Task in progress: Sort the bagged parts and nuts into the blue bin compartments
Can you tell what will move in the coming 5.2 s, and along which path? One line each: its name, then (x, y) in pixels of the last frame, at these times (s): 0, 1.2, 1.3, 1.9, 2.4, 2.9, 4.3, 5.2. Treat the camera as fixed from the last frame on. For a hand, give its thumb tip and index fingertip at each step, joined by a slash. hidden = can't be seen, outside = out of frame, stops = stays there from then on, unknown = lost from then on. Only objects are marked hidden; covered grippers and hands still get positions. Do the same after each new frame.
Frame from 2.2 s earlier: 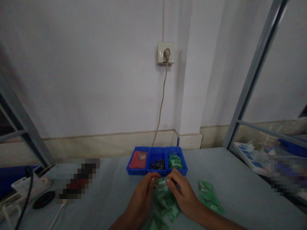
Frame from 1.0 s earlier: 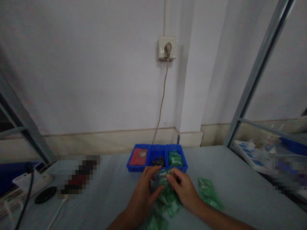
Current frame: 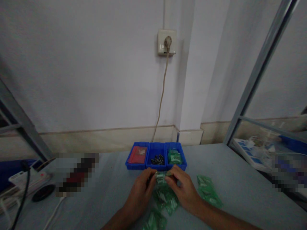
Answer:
left hand: (157, 176)/(160, 179) (154, 174)/(157, 187) (156, 176)/(158, 182) (155, 172)/(155, 182) (156, 178)/(159, 175) (158, 177)/(158, 184) (158, 175)/(155, 183) (158, 177)/(158, 180)
right hand: (166, 178)/(167, 183) (164, 179)/(166, 182) (166, 175)/(169, 184) (167, 176)/(162, 174) (166, 176)/(169, 185) (170, 171)/(167, 172) (167, 177)/(161, 174) (169, 174)/(167, 183)

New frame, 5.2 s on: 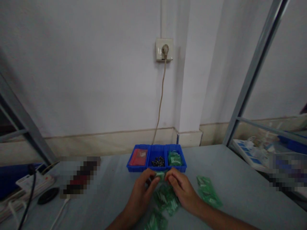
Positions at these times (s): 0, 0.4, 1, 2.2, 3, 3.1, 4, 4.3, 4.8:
green plastic bag of small parts: (161, 175) (161, 180) (164, 181) (178, 227) stops
green plastic bag of small parts: (164, 195) (164, 195) (164, 195) (164, 195) (162, 183) (162, 185) (164, 179) (163, 177) (163, 180)
left hand: (159, 178)/(158, 181) (158, 174)/(154, 185) (157, 184)/(163, 177) (159, 180)/(160, 182) (155, 180)/(159, 178) (157, 185)/(162, 180) (161, 179)/(161, 183) (160, 177)/(160, 181) (159, 178)/(158, 185)
right hand: (169, 175)/(167, 184) (162, 183)/(160, 177) (167, 175)/(171, 185) (167, 175)/(171, 187) (163, 192)/(162, 184) (164, 189)/(163, 186) (167, 176)/(171, 183) (165, 178)/(165, 175) (166, 177)/(164, 172)

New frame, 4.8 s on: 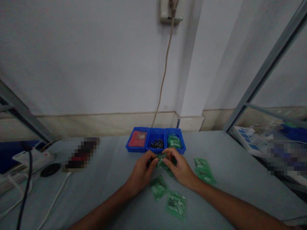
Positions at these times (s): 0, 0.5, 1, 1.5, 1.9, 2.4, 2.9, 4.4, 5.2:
left hand: (158, 159)/(156, 165) (157, 159)/(155, 165) (159, 161)/(156, 166) (159, 161)/(154, 167) (157, 159)/(157, 166) (161, 161)/(158, 164) (159, 162)/(160, 162) (161, 164)/(161, 157) (158, 158)/(154, 167)
right hand: (164, 159)/(163, 153) (165, 158)/(166, 163) (165, 157)/(167, 162) (163, 159)/(162, 156) (165, 159)/(165, 149) (167, 156)/(165, 153) (164, 161)/(164, 151) (165, 162)/(162, 155) (164, 158)/(164, 154)

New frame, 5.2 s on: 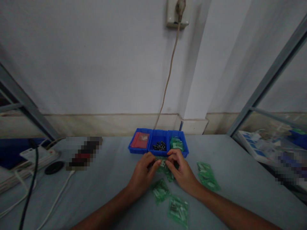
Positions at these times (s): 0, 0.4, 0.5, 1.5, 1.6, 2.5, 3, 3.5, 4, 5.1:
green plastic bag of small parts: (163, 165) (165, 164) (162, 160) (162, 161) (162, 162) (163, 165) (162, 164) (164, 165) (161, 168) (179, 183)
left hand: (160, 160)/(156, 169) (157, 162)/(163, 155) (159, 160)/(161, 159) (158, 163)/(160, 149) (158, 164)/(162, 151) (160, 163)/(163, 160) (158, 158)/(158, 168) (161, 168)/(166, 158) (158, 159)/(156, 170) (164, 187)/(165, 176)
right hand: (167, 161)/(167, 156) (171, 157)/(167, 157) (169, 159)/(164, 160) (169, 158)/(170, 154) (168, 159)/(169, 155) (169, 159)/(167, 162) (166, 165)/(163, 160) (168, 160)/(168, 158) (167, 166)/(162, 163) (177, 151)/(175, 152)

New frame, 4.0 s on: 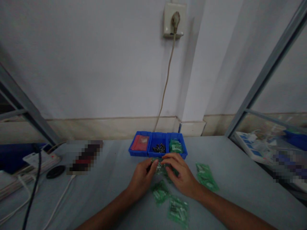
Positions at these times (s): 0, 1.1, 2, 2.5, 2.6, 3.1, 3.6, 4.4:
green plastic bag of small parts: (161, 168) (173, 177) stops
green plastic bag of small parts: (161, 192) (161, 192) (162, 181) (158, 176) (158, 175) (163, 169) (164, 168) (162, 165)
left hand: (158, 161)/(156, 171) (164, 188)/(165, 178) (162, 179)/(164, 175) (156, 165)/(157, 168) (156, 165)/(158, 167) (157, 165)/(160, 162) (160, 168)/(161, 163) (159, 161)/(157, 169)
right hand: (167, 168)/(161, 164) (176, 153)/(174, 154) (176, 151)/(173, 151) (172, 154)/(171, 154) (174, 152)/(172, 149) (170, 169)/(166, 170) (166, 168)/(164, 169) (167, 168)/(164, 156)

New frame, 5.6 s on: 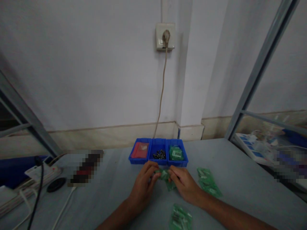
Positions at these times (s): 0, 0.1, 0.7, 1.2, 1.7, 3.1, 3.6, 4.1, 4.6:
green plastic bag of small parts: (164, 174) (163, 173) (164, 170) (165, 170) (163, 169) (164, 170) (162, 168) (166, 169) (163, 170)
left hand: (159, 173)/(162, 174) (159, 171)/(160, 176) (157, 171)/(163, 169) (160, 173)/(161, 167) (157, 172)/(162, 166) (156, 173)/(162, 164) (158, 168)/(157, 175) (159, 175)/(165, 170) (160, 170)/(159, 176)
right hand: (168, 171)/(170, 182) (169, 172)/(167, 173) (168, 171)/(165, 172) (166, 172)/(170, 171) (168, 171)/(164, 168) (169, 167)/(169, 171) (169, 170)/(166, 166) (169, 165)/(169, 163) (169, 170)/(168, 173)

